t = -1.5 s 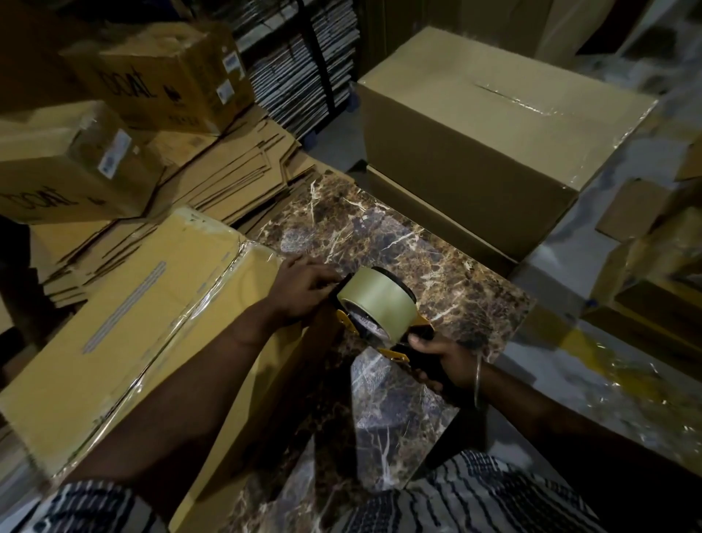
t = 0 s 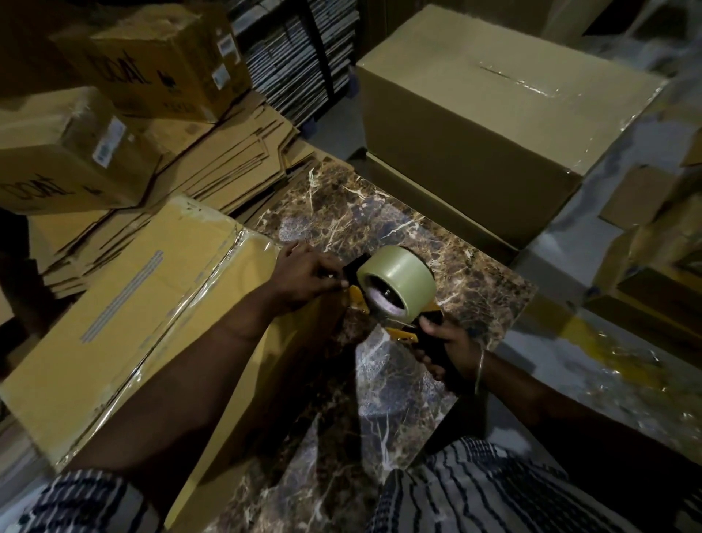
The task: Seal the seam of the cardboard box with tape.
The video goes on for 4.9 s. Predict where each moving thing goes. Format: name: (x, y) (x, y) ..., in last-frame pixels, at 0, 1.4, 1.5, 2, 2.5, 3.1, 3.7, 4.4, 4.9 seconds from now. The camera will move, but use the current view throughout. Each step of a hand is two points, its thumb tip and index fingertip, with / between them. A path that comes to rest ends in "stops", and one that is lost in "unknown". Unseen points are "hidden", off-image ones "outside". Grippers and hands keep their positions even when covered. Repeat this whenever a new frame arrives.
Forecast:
orange tape dispenser with clear tape roll: (395, 299) (403, 273) stops
yellow cardboard box with printed stripes: (148, 352) (155, 371) (155, 371) (149, 375) (150, 376) (152, 376) (151, 373) stops
left hand: (351, 281)/(349, 280) (330, 282)/(333, 302) (328, 280)/(338, 294) (329, 264)/(333, 268) (327, 260)/(335, 273) (318, 276)/(323, 275) (334, 284)/(331, 287) (338, 283)/(337, 282) (330, 286)/(335, 266)
right hand: (412, 322)/(409, 337) (406, 304)/(447, 281) (388, 296)/(415, 273) (337, 293)/(338, 291) (343, 294)/(340, 292) (343, 287)/(344, 300) (359, 302)/(365, 314) (352, 319)/(347, 306) (346, 310)/(348, 303)

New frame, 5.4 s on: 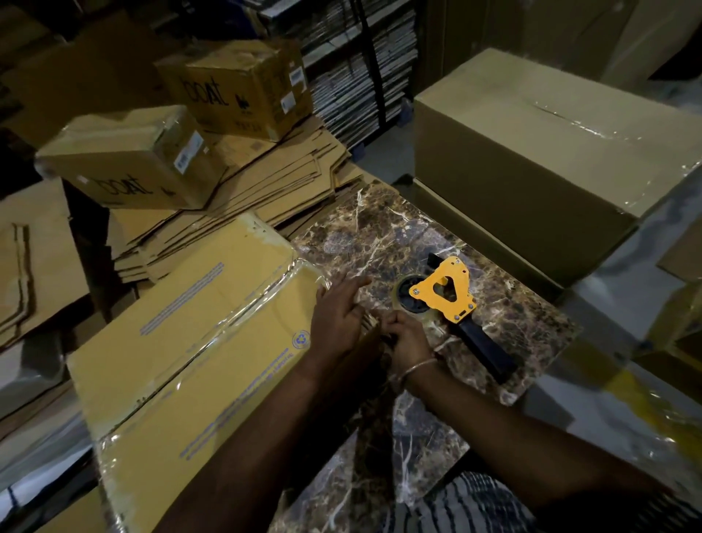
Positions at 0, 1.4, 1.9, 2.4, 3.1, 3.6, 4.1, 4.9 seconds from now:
yellow cardboard box with printed stripes: (208, 357) (208, 362) (217, 361) (220, 355) (235, 352) (239, 344) (241, 344) (251, 355)
left hand: (363, 306)/(369, 278) (342, 309)/(346, 302) (323, 289)/(325, 278) (307, 261)/(307, 265) (285, 242)/(291, 238) (276, 224)/(268, 222) (280, 237)/(276, 237) (289, 241)/(292, 236)
right hand: (380, 330)/(378, 330) (341, 307)/(347, 310) (346, 324)/(344, 317) (316, 313)/(320, 280) (304, 290)/(307, 264) (301, 290)/(305, 265) (298, 286)/(304, 264) (300, 290)/(311, 277)

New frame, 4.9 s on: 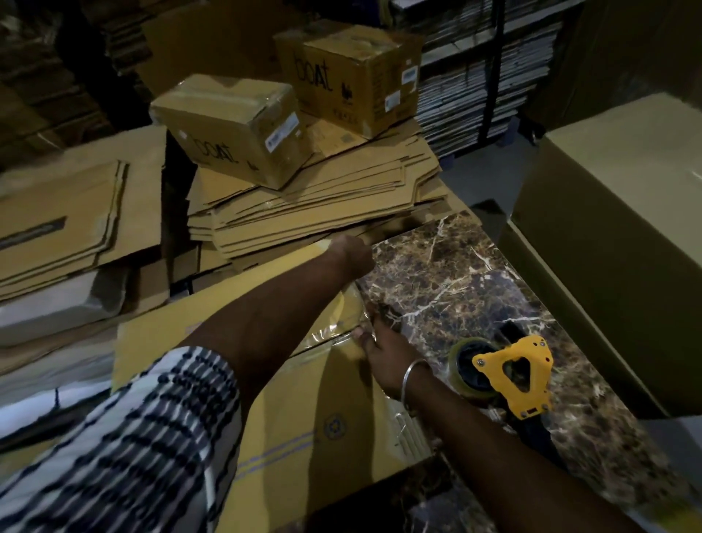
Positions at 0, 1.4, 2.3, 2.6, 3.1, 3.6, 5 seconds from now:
yellow cardboard box with printed stripes: (285, 379) (258, 399) (264, 387) stops
left hand: (357, 262)/(361, 256) (153, 452)/(138, 414) (151, 469)/(134, 431) (138, 482)/(122, 445) outside/(115, 514) outside/(139, 514) (122, 349)/(134, 350)
right hand: (354, 324)/(368, 307) (327, 362)/(338, 315) (183, 450)/(197, 394) (180, 450)/(193, 398) (148, 511)/(170, 458) outside/(115, 486) (137, 475)/(163, 403)

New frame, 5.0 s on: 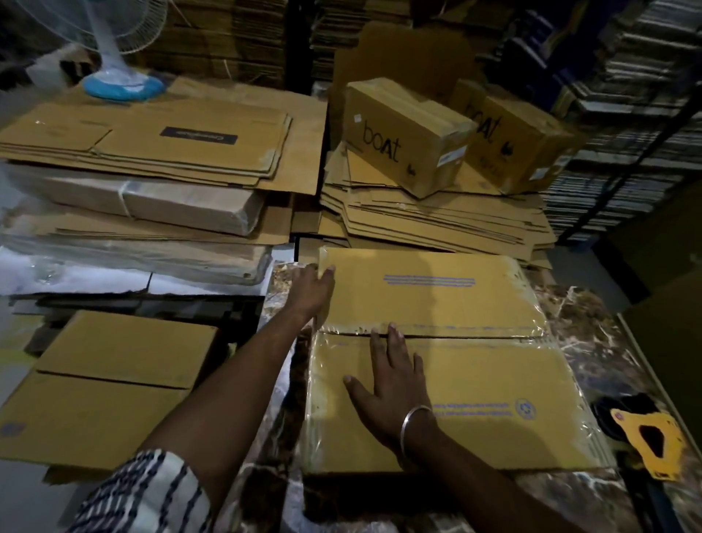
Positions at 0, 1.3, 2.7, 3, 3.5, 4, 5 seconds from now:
yellow cardboard box with printed stripes: (439, 354) (442, 353) (426, 367) (433, 363) (444, 364) (677, 323) outside
left hand: (329, 267)/(321, 272) (335, 264)/(324, 256) (306, 401)/(284, 401) (347, 387)/(320, 371) (385, 341)/(351, 329) (607, 285)/(562, 273) outside
right hand: (349, 374)/(378, 325) (349, 374)/(378, 327) (452, 364)/(464, 348) (485, 379)/(503, 370) (526, 376)/(561, 417) outside outside

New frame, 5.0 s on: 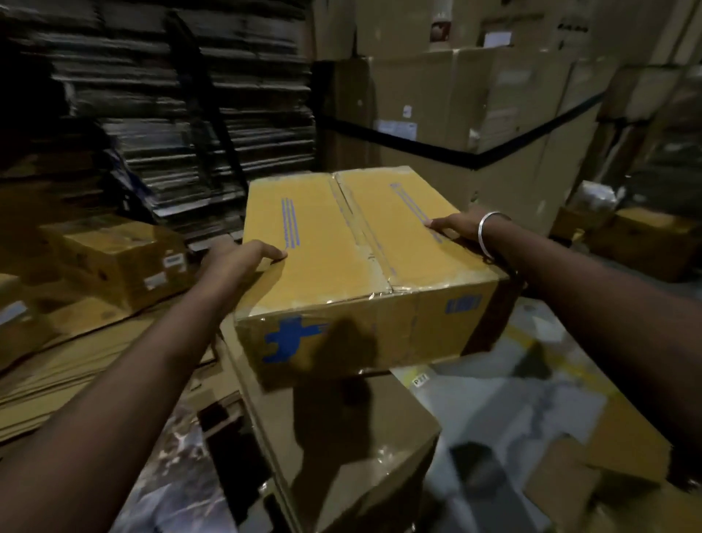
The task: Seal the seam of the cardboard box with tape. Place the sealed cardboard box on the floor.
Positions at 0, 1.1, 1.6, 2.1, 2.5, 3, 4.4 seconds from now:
yellow cardboard box with printed stripes: (362, 269) (433, 345) (423, 421) (420, 431) (418, 432) (418, 432) hidden
left hand: (288, 247)/(258, 252) (409, 370)/(395, 377) unknown
right hand: (422, 219)/(452, 232) (459, 329)/(474, 336) (449, 411)/(456, 407) (460, 432)/(455, 419) (452, 402)/(451, 401) (422, 293)/(420, 298) outside

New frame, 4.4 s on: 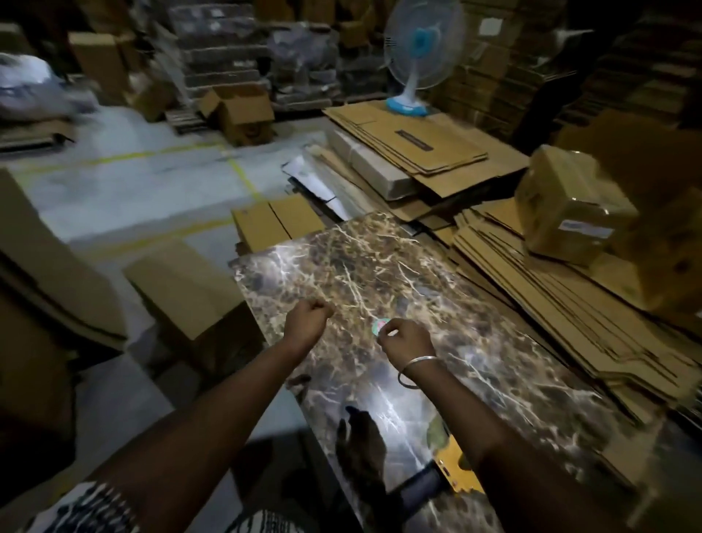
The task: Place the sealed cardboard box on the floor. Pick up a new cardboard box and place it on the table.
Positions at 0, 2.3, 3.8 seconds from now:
long plain tan cardboard box: (195, 302) (173, 265) (330, 204)
left hand: (330, 314)/(333, 317) (168, 284)/(154, 294) (321, 203)/(333, 193)
right hand: (382, 337)/(376, 343) (210, 265)/(221, 260) (366, 221)/(392, 238)

